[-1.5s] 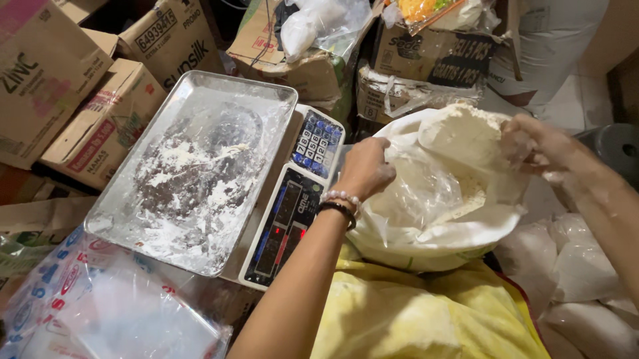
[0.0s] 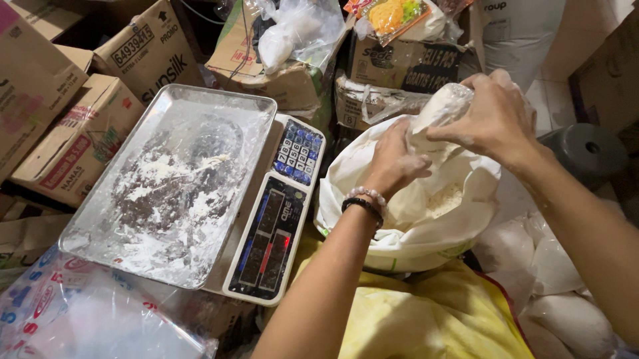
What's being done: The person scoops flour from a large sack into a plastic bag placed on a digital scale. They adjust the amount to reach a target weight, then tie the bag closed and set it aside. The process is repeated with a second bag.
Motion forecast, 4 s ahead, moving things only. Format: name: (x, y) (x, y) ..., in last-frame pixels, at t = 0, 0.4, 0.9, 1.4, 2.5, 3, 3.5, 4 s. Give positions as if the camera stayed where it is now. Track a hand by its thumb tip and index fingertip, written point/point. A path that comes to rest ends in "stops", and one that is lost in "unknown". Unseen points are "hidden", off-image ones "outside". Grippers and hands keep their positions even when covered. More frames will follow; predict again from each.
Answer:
clear plastic flour bag: (411, 189) (410, 188) (393, 180) (379, 183) (374, 177) (367, 171) stops
translucent plastic scoop: (441, 115) (428, 118) (399, 130) (401, 121) hidden hidden hidden hidden
left hand: (431, 160)/(415, 121) (421, 159)/(402, 113) (399, 165)/(383, 127) (373, 173)/(354, 134) (358, 180)/(341, 143) (353, 181)/(339, 143) stops
right hand: (430, 140)/(465, 91) (417, 150)/(444, 90) (390, 170)/(410, 105) (404, 157)/(425, 99) (413, 192)/(409, 156) (409, 188)/(407, 170) (410, 213)/(430, 183) (403, 207)/(427, 193)

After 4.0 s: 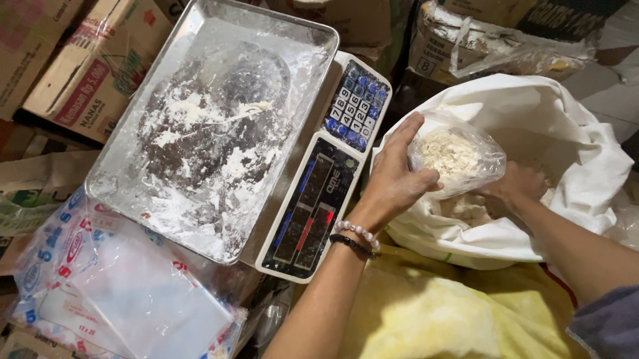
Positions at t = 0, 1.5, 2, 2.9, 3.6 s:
translucent plastic scoop: hidden (525, 158) (551, 118) (527, 119) (536, 113)
left hand: (431, 176)/(420, 115) (426, 173)/(412, 115) (425, 175)/(410, 113) (451, 180)/(434, 112) (443, 178)/(429, 115)
right hand: (468, 190)/(501, 177) (558, 137)/(555, 155) (619, 113)/(604, 123) (504, 145)/(565, 76) (505, 154)/(579, 59)

